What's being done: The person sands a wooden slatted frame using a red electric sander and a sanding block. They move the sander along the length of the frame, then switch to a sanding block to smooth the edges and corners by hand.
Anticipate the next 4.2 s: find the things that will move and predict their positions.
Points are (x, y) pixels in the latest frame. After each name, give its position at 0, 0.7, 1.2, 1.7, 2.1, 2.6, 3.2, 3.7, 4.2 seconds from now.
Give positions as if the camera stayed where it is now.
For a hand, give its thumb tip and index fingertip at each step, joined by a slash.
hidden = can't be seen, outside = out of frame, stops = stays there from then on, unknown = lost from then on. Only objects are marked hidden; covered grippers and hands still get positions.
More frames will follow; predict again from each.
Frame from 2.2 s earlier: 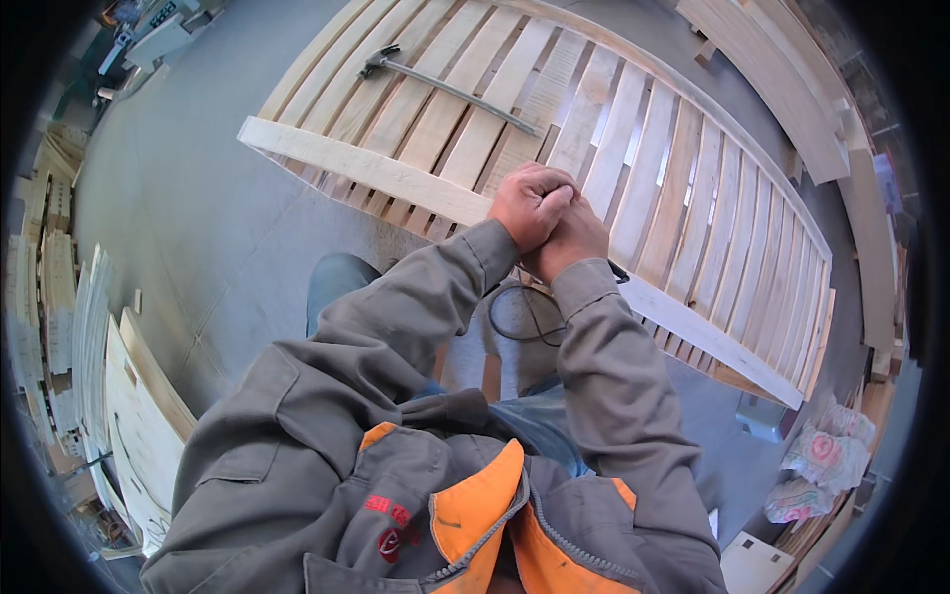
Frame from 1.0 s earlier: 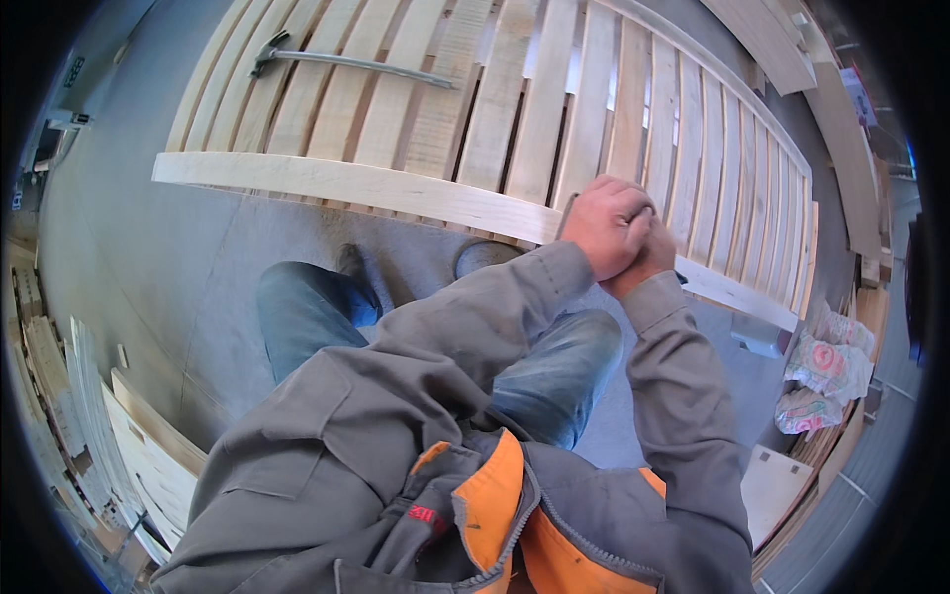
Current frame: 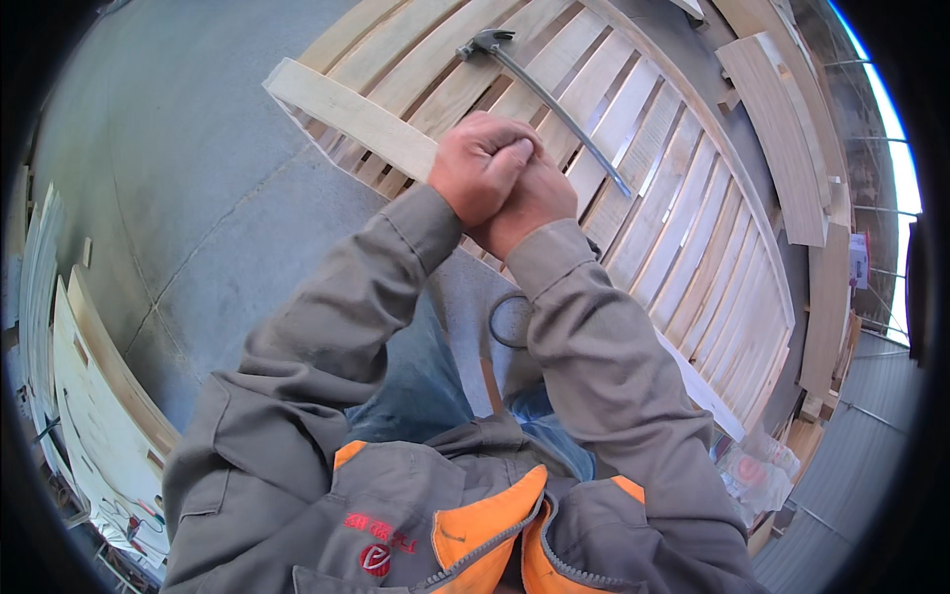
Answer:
red electric sander: (502, 186) (409, 149) (561, 231) (646, 307) (686, 362) (704, 382) (670, 325) (591, 240) (451, 129)
left hand: (518, 148)/(533, 149) (400, 88)/(419, 91) (579, 186)/(588, 189) (675, 282)/(677, 285) (715, 343)/(715, 344) (736, 381)/(734, 378) (707, 298)/(704, 298) (635, 190)/(632, 194) (465, 63)/(475, 64)
right hand: (474, 189)/(478, 160) (394, 149)/(399, 120) (547, 233)/(556, 203) (644, 300)/(651, 282) (682, 353)/(687, 343) (696, 376)/(707, 363) (656, 321)/(665, 303) (577, 234)/(587, 215) (431, 129)/(438, 111)

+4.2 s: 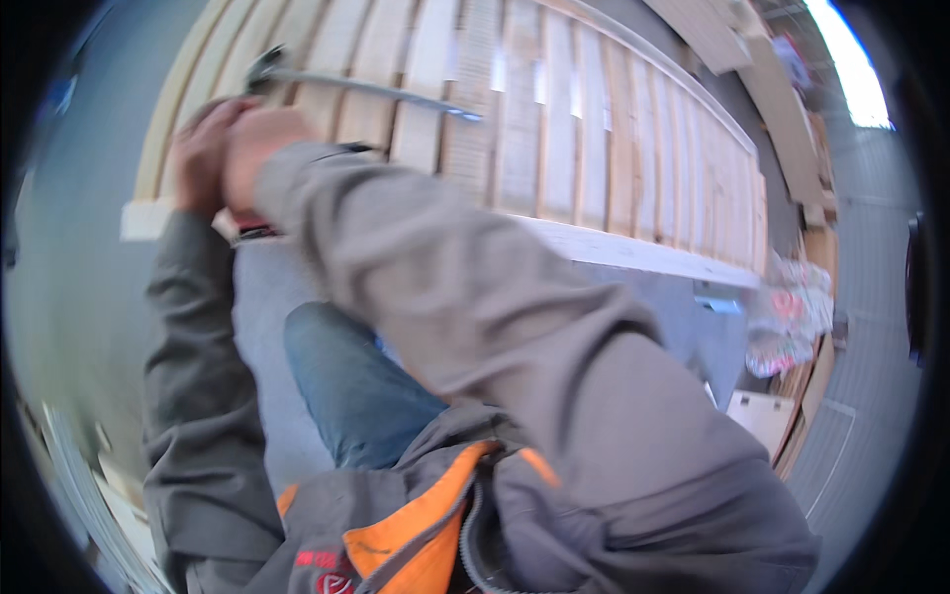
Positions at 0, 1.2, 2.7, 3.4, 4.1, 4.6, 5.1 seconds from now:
red electric sander: (255, 181) (582, 245) (511, 243) (245, 229) (363, 238) (528, 262) (632, 282)
left hand: (225, 121)/(238, 111) (594, 202)/(602, 203) (517, 203)/(528, 195) (204, 195)/(221, 179) (342, 206)/(356, 203) (575, 244)/(579, 244) (687, 290)/(691, 289)
right hand: (239, 193)/(240, 172) (573, 236)/(571, 218) (485, 239)/(482, 213) (235, 238)/(234, 207) (329, 256)/(326, 230) (519, 259)/(522, 244) (639, 287)/(646, 270)

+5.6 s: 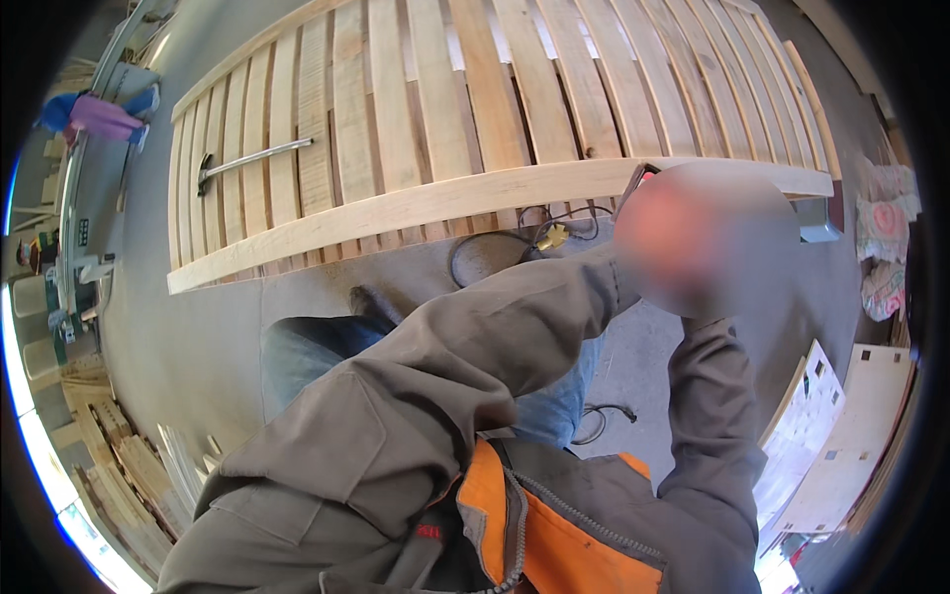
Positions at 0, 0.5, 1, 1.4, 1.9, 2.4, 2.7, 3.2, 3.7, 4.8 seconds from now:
red electric sander: (665, 220) (471, 215) (264, 279) (195, 295) (169, 307) (184, 309) (232, 297) (391, 260) (426, 236) (196, 270)
left hand: (714, 242)/(720, 231) (482, 227)/(485, 218) (251, 271)/(244, 269) (181, 291)/(174, 285) (151, 315)/(149, 305) (167, 311)/(163, 302) (213, 300)/(204, 292) (388, 261)/(381, 247) (438, 229)/(435, 213) (172, 259)/(179, 249)
right hand: (663, 243)/(681, 210) (463, 240)/(458, 199) (278, 278)/(261, 258) (203, 292)/(193, 283) (177, 307)/(169, 301) (194, 305)/(181, 296) (252, 294)/(235, 284) (413, 260)/(393, 226) (450, 242)/(426, 203) (201, 280)/(194, 260)

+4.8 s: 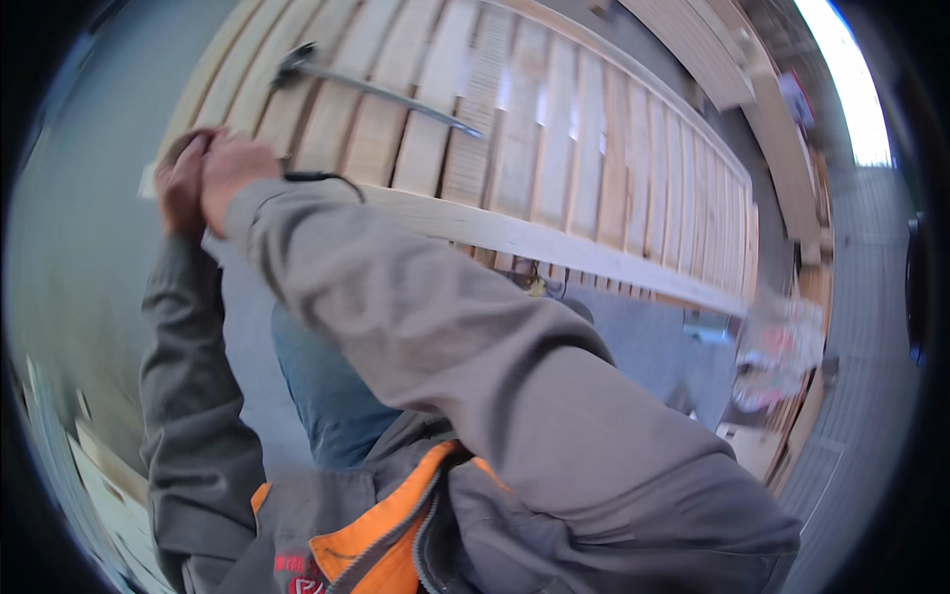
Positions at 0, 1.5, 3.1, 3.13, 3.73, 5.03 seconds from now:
red electric sander: (226, 178) (538, 237) (625, 266) (632, 266) (663, 275) (336, 193)
left hand: (199, 141)/(215, 133) (543, 190)/(552, 189) (642, 226)/(644, 228) (649, 230)/(651, 231) (681, 247)/(682, 247) (306, 136)/(323, 135)
right hand: (226, 196)/(226, 160) (511, 234)/(530, 192) (619, 263)/(631, 235) (624, 266)/(637, 239) (654, 271)/(666, 251) (327, 195)/(330, 164)

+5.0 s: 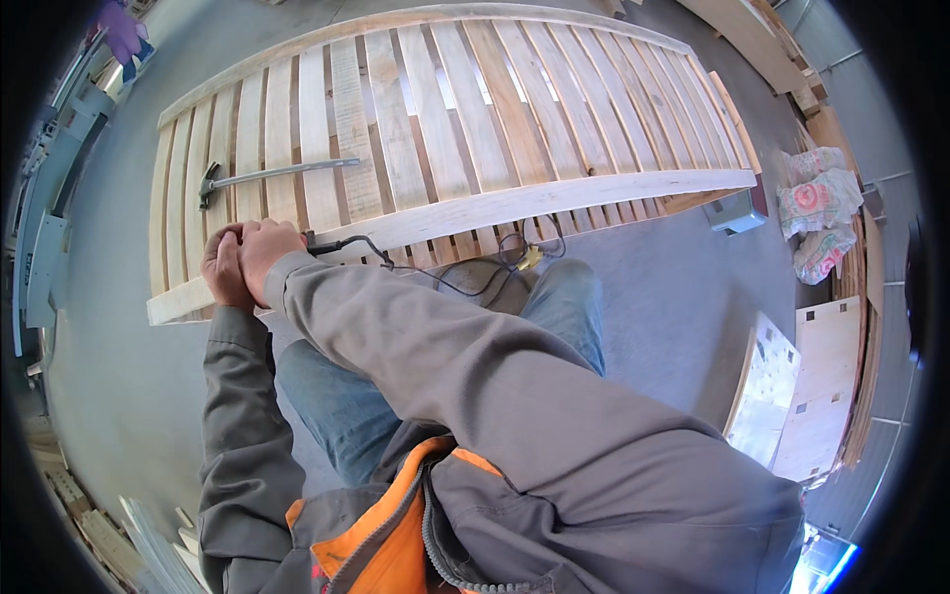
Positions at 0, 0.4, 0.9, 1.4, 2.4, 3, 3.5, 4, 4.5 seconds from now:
red electric sander: (267, 261) (374, 225) (546, 198) (610, 181) (401, 225) (315, 242) (476, 195) (595, 180) (584, 180)
left hand: (228, 234)/(239, 226) (347, 185)/(360, 181) (536, 153)/(544, 154) (624, 149)/(626, 150) (369, 185)/(386, 181) (274, 214)/(288, 207) (456, 153)/(471, 152) (593, 141)/(598, 141) (582, 142)/(587, 143)
right hand: (257, 267)/(252, 244) (367, 206)/(373, 192) (531, 193)/(540, 164) (602, 189)/(606, 155) (384, 226)/(393, 189) (297, 236)/(302, 218) (469, 175)/(476, 166) (583, 178)/(596, 150) (571, 184)/(577, 158)

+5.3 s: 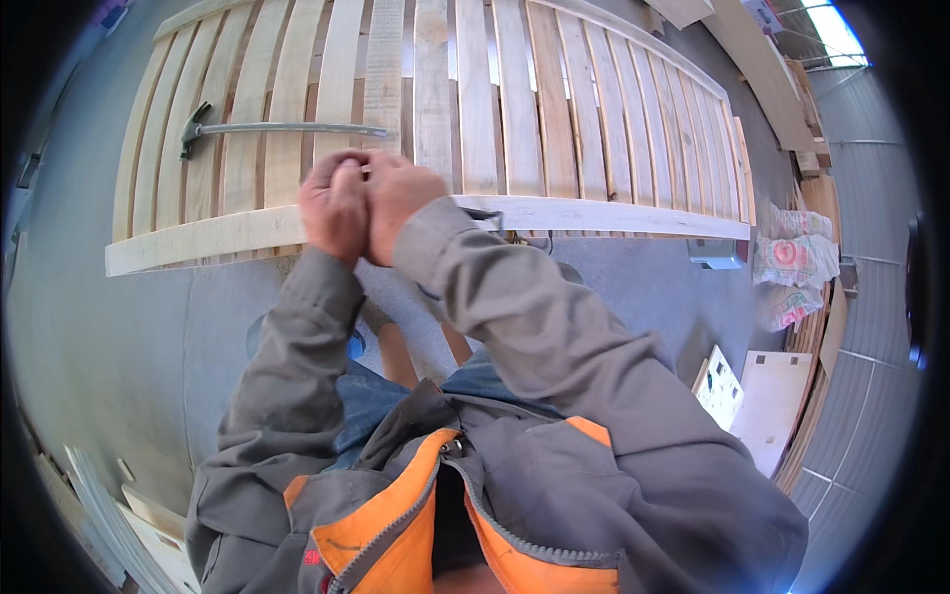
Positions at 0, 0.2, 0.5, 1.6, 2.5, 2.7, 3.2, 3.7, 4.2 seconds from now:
red electric sander: (378, 208) (287, 210) (248, 218) (612, 208) (594, 209) (542, 205) (354, 211) (264, 242) (463, 221)
left hand: (347, 162)/(367, 158) (245, 173)/(263, 164) (203, 186)/(220, 178) (616, 168)/(620, 170) (597, 165)/(599, 168) (537, 156)/(545, 160) (314, 167)/(334, 165) (207, 204)/(216, 191) (248, 413)/(250, 407)
right hand: (363, 204)/(371, 168) (272, 204)/(275, 179) (236, 227)/(233, 199) (613, 199)/(617, 183) (582, 202)/(592, 182) (531, 193)/(537, 172) (337, 213)/(340, 183) (250, 249)/(250, 221) (458, 207)/(462, 175)

